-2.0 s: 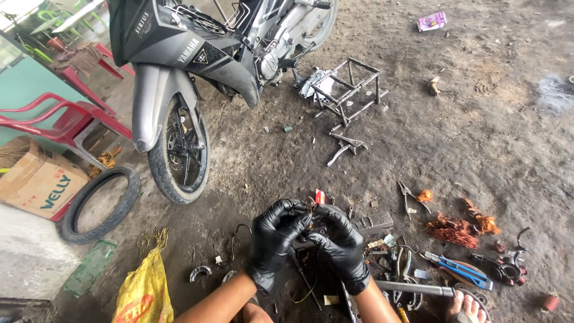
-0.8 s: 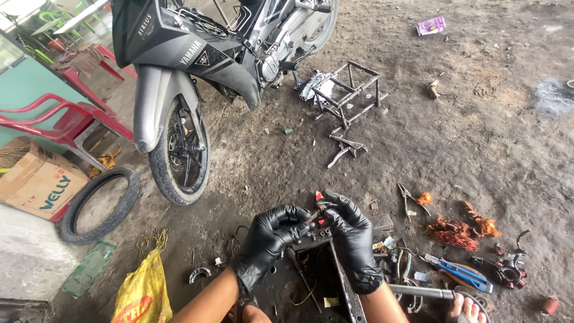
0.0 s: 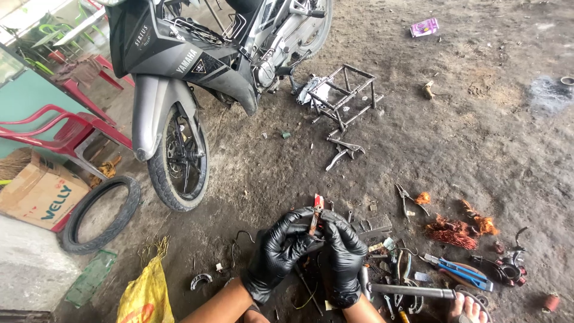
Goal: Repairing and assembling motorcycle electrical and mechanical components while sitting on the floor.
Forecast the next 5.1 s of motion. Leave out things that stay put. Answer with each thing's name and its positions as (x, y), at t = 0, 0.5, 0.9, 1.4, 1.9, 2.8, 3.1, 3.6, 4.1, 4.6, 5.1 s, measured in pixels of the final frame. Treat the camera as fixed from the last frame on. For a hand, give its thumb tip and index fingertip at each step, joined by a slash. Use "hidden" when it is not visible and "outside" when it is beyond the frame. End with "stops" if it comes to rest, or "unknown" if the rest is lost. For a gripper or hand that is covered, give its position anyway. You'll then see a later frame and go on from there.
steel hammer: (399, 290) (399, 290) (399, 290) (399, 290) (399, 290) (399, 290) (399, 290) (399, 290) (398, 294) (401, 289) (439, 266)
small copper-wound metal core: (315, 222) (312, 228) (313, 226) (313, 224) (317, 222) (357, 227) (355, 228) (357, 230) (359, 233) (359, 233) (359, 226)
left hand: (309, 238)/(309, 211) (307, 247)/(306, 223) (306, 242)/(308, 218) (303, 239)/(307, 227) (299, 218)/(310, 214) (355, 235)/(354, 225) (356, 239)/(352, 226) (365, 240)/(363, 223) (386, 266)/(385, 270) (391, 256)/(393, 250) (355, 222)/(356, 217)
right hand: (329, 229)/(330, 218) (318, 232)/(320, 224) (317, 231)/(321, 221) (319, 232)/(323, 222) (336, 217)/(330, 202) (369, 229)/(361, 225) (365, 228)/(357, 226) (388, 225)/(388, 221) (412, 299)/(410, 289) (403, 298)/(406, 296) (448, 303)/(435, 289)

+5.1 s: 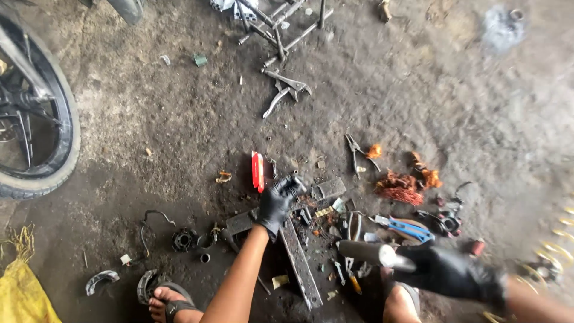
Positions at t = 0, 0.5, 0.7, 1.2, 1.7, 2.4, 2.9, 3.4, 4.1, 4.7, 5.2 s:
steel hammer: (405, 264) (367, 215) (360, 211) (343, 200) (333, 198) (336, 193) (329, 195) (334, 195) (344, 194) (338, 200) (331, 200)
left hand: (299, 188)/(301, 181) (300, 188)/(302, 183) (302, 189)/(305, 182) (299, 195)/(300, 184) (299, 197)/(302, 190) (300, 196)/(303, 189) (299, 198)/(301, 191) (296, 203)/(302, 192) (299, 192)/(300, 185) (296, 193)/(298, 186) (289, 200)/(294, 190)
right hand: (400, 284)/(387, 269) (369, 232)/(364, 217) (362, 229)/(356, 215) (339, 215)/(341, 209) (331, 211)/(332, 207) (333, 205)/(335, 196) (330, 209)/(334, 206) (330, 207)/(334, 202) (340, 208)/(348, 209) (334, 214)/(343, 217) (328, 214)/(333, 216)

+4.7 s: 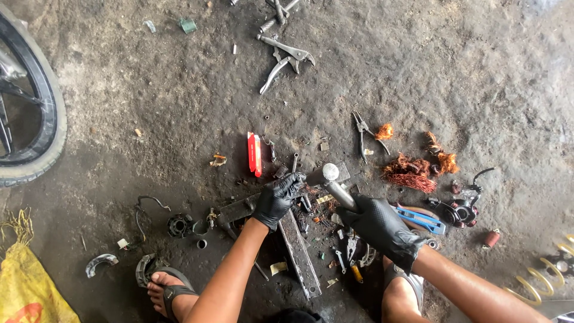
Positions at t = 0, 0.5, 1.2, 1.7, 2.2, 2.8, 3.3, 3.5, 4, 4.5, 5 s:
steel hammer: (345, 198) (337, 199) (333, 200) (332, 202) (332, 198) (338, 200) (396, 219) (385, 230) (345, 236) (356, 243) (356, 243)
small copper-wound metal core: (305, 186) (302, 188) (301, 189) (302, 190) (301, 186) (302, 186) (302, 189) (302, 189) (306, 187) (343, 201) (346, 217)
left hand: (299, 183)/(301, 176) (293, 188)/(297, 178) (296, 188)/(301, 181) (296, 190)/(297, 182) (297, 187)/(295, 180) (295, 186)/(297, 177) (307, 217)/(307, 210) (297, 192)/(300, 179) (298, 193)/(304, 183) (331, 210)/(331, 201) (332, 199)/(336, 190)
right hand: (339, 213)/(350, 215) (332, 214)/(339, 214) (329, 209)/(332, 200) (327, 213)/(331, 205) (332, 212)/(332, 205) (336, 214)/(337, 206) (399, 231)/(398, 212) (393, 235)/(394, 221) (346, 222)/(348, 213) (353, 204)/(344, 194) (360, 212)/(349, 202)

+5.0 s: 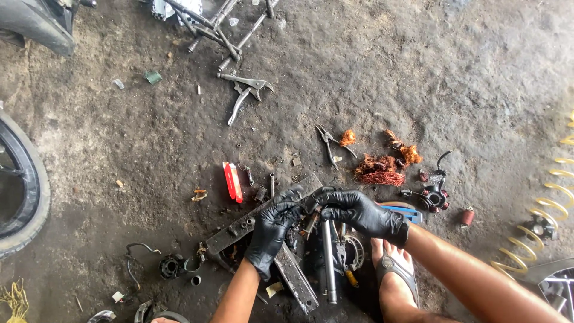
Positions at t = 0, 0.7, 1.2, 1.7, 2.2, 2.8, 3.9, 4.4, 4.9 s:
small copper-wound metal core: (310, 223) (320, 214) (317, 210) (314, 218) (319, 212) (317, 206) (316, 204) (324, 197) (321, 202)
left hand: (299, 210)/(302, 200) (315, 218)/(314, 208) (303, 222)/(305, 211) (308, 213)/(312, 208) (312, 212)/(313, 203) (310, 210)/(310, 201) (305, 205)/(305, 205) (296, 204)/(300, 201) (310, 209)/(311, 201)
right hand: (326, 216)/(315, 209) (325, 216)/(321, 211) (324, 219)/(322, 210) (322, 211)/(318, 201) (324, 205)/(327, 204) (324, 215)/(320, 205) (324, 215)/(317, 204) (335, 205)/(326, 201) (328, 209)/(321, 197)

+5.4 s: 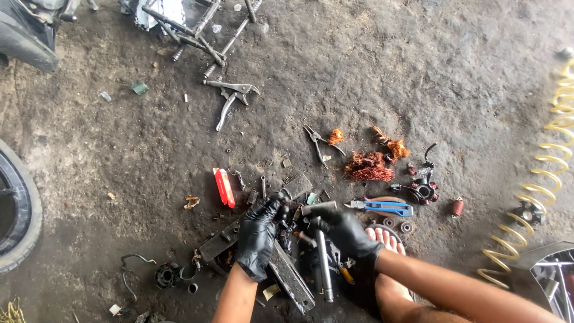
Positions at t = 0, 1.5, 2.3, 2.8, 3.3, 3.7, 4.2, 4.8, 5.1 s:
left hand: (274, 203)/(277, 197) (314, 221)/(313, 201) (319, 219)/(321, 203) (328, 221)/(330, 200) (324, 220)/(333, 205) (337, 211)/(333, 203) (341, 172)/(343, 164) (290, 184)/(282, 165) (270, 190)/(266, 178)
right hand: (310, 227)/(305, 212) (319, 212)/(310, 211) (324, 215)/(318, 219) (332, 213)/(327, 216) (339, 212)/(330, 217) (342, 213)/(337, 212) (345, 172)/(340, 180) (394, 141)/(400, 138) (399, 148)/(393, 152)

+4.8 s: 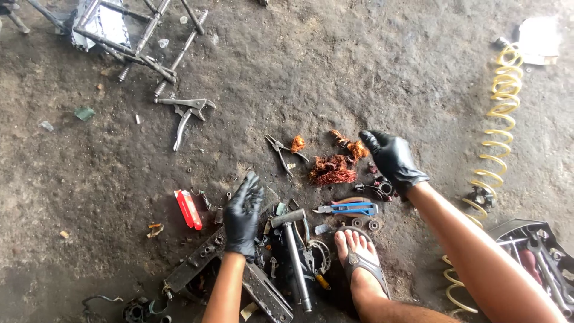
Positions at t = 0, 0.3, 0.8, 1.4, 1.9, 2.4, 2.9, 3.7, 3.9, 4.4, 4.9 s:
steel hammer: (294, 254) (294, 254) (294, 254) (294, 254) (315, 214) (322, 211) (319, 224) (281, 237) (309, 216) (341, 195) (332, 215)
yellow-wrapped coil piece: (323, 281) (323, 281) (323, 281) (323, 281) (296, 260) (271, 240) (249, 222) (241, 222) stops
left hand: (262, 193)/(252, 174) (243, 200)/(237, 188) (223, 209)/(208, 190) (317, 274)/(315, 278) (333, 284)/(337, 276) (334, 276)/(332, 278) (250, 228)/(248, 210) (239, 231)/(226, 218) (229, 230)/(210, 218) (294, 244)/(301, 241) (307, 258)/(306, 254)
right hand: (360, 139)/(366, 134) (366, 145)/(361, 149) (314, 216)/(309, 209) (311, 242)/(316, 243) (317, 227)/(329, 236) (330, 224)/(330, 222) (333, 237)/(331, 235) (300, 246)/(295, 236) (321, 230)/(323, 225) (348, 202)/(350, 200) (340, 225)/(337, 218)

